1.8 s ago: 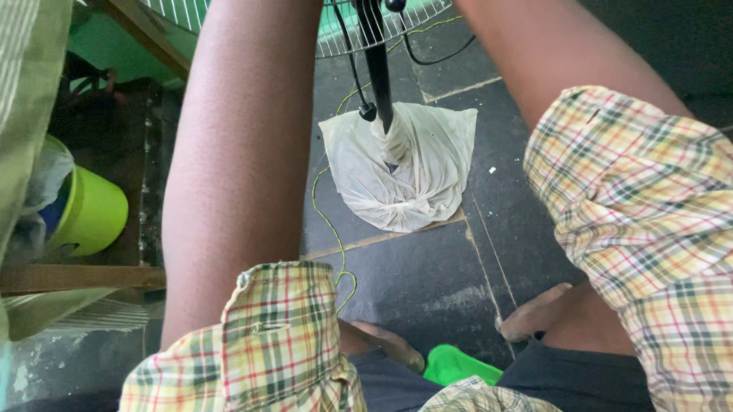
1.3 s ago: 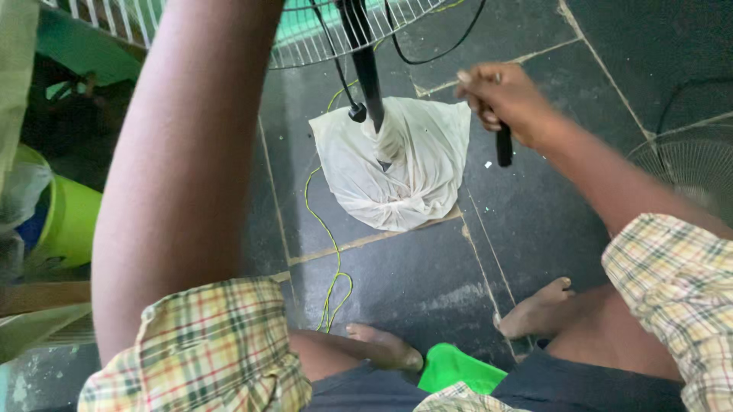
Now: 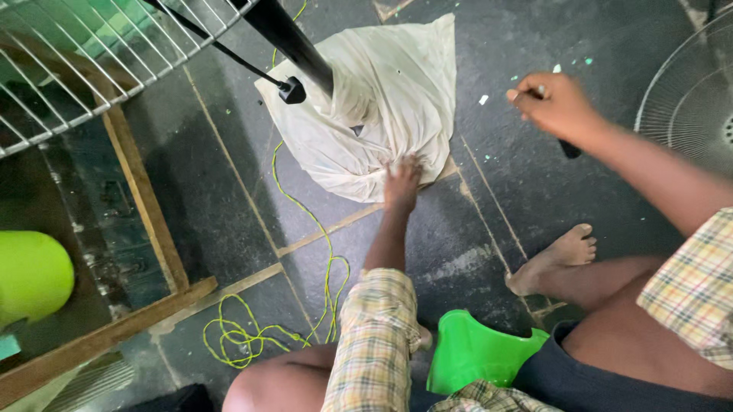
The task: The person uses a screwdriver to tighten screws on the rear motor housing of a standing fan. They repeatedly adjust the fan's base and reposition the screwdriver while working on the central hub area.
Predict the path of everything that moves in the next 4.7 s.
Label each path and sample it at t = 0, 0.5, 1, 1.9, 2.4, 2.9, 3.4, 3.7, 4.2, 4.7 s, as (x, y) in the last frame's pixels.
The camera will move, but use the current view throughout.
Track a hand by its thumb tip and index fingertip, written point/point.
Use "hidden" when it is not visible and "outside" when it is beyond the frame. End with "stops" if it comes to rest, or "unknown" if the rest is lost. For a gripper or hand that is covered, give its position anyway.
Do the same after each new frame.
black-handled screwdriver: (557, 126) (544, 130) (540, 130) (526, 131) (510, 120) (510, 120) (506, 123) (525, 132) (527, 134) (505, 126)
white cloth cover: (372, 112) (376, 121) (379, 124) (375, 116) (382, 122) (380, 117) (383, 123) (377, 124) (368, 124) (381, 141)
left hand: (414, 185)/(421, 165) (416, 193)/(419, 184) (426, 213)/(426, 208) (376, 177)/(354, 178) (381, 169)/(361, 166) (401, 169)/(363, 135) (423, 194)/(391, 182) (422, 195)/(387, 176) (397, 203)/(372, 196) (352, 164)/(349, 160)
right hand: (510, 97)/(517, 106) (500, 102)/(509, 110) (497, 103)/(509, 113) (487, 117)/(497, 124) (488, 123)/(498, 126) (490, 123)/(500, 128) (486, 125)/(497, 129) (486, 120)/(495, 124) (485, 109)/(493, 116) (484, 79)/(489, 78)

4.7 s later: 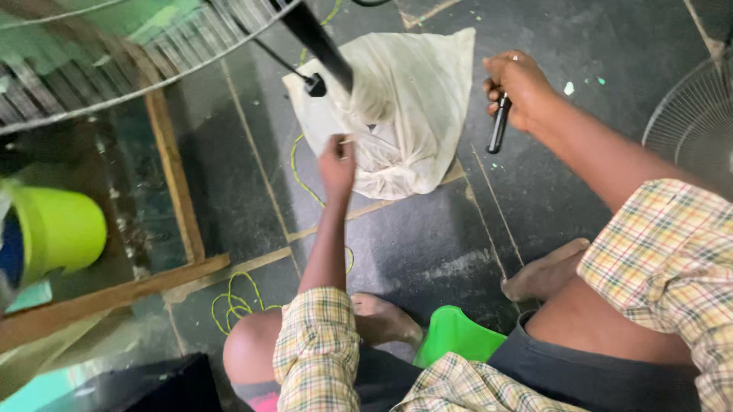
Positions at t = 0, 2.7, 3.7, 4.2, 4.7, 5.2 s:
black-handled screwdriver: (502, 112) (370, 140) (391, 82) hidden hidden hidden
black standing fan with wire guard: (304, 27) outside outside outside outside outside
right hand: (485, 64)/(490, 63) (361, 157)/(355, 128) (393, 110)/(388, 67) unknown

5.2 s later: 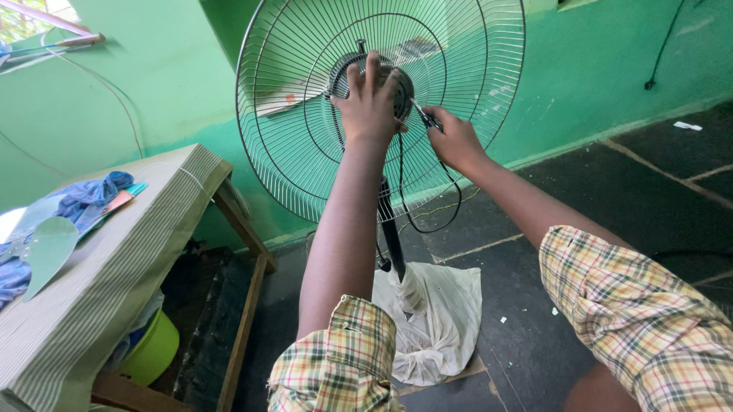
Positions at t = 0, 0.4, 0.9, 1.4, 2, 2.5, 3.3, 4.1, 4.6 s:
black-handled screwdriver: (429, 119) (435, 110) (436, 115) (437, 103) (435, 110) (442, 105) (446, 96) (447, 102) (440, 101)
left hand: (403, 134)/(397, 69) (413, 121)/(400, 110) (393, 123)/(404, 107) (388, 127)/(399, 104) (389, 134)/(399, 104) (392, 138)/(400, 102) (397, 139)/(402, 101) (395, 139)/(400, 101) (402, 139)/(405, 85)
right hand: (432, 128)/(426, 108) (438, 121)/(444, 112) (431, 113)/(446, 117) (431, 105)/(450, 111) (428, 119)/(446, 104) (440, 113)/(457, 91) (444, 100)/(456, 103) (445, 113)/(463, 93) (443, 104)/(453, 94)

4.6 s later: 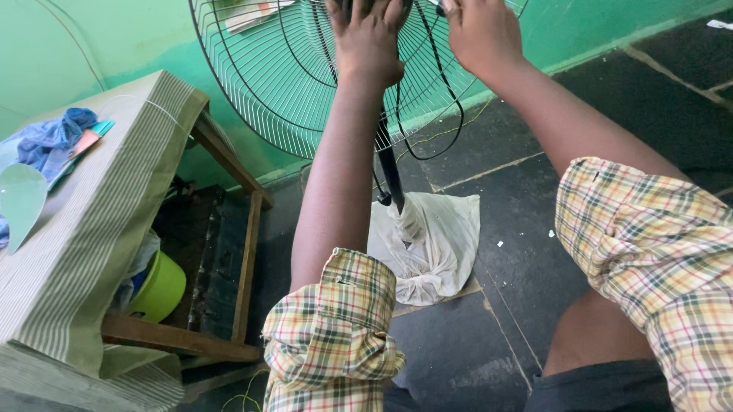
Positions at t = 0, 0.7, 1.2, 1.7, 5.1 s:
left hand: (396, 63)/outside (395, 64)/outside (398, 65)/outside (396, 60)/outside (410, 64)/(399, 9)
right hand: (445, 14)/outside (428, 30)/(446, 20) (452, 7)/outside (448, 2)/(459, 1) unknown

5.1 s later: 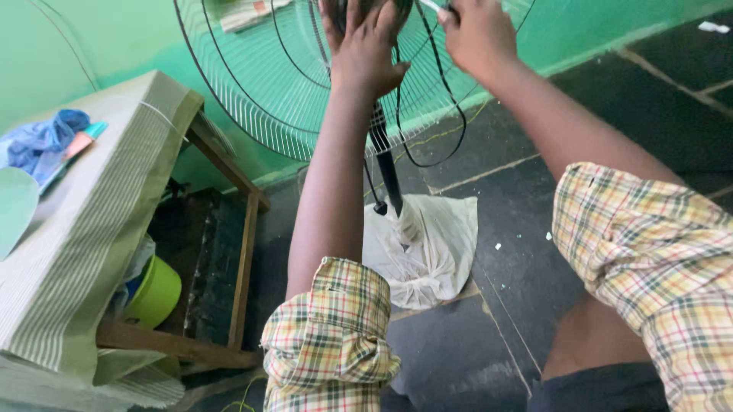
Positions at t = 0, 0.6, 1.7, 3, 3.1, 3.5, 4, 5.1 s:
left hand: (406, 65)/(394, 10) (407, 72)/(391, 26) (406, 76)/(393, 29) (408, 74)/(395, 26) (407, 72)/(396, 27) (410, 70)/(398, 21) (410, 67)/(395, 16) (421, 33)/(407, 12)

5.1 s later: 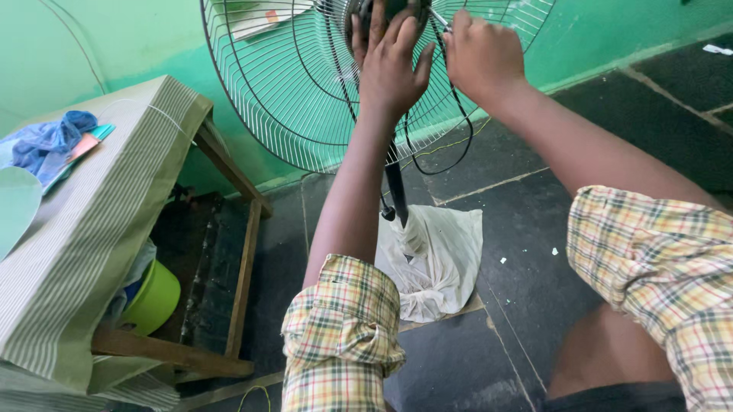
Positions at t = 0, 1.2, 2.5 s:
black-handled screwdriver: (448, 27) (461, 24) (448, 59)
black standing fan with wire guard: (388, 109) (382, 94) (382, 105)
left hand: (429, 46)/(414, 25) (439, 31)/(428, 39) (377, 56)/(369, 65)
right hand: (444, 39)/(462, 34) (455, 15)/(463, 37) (434, 56)/(446, 69)

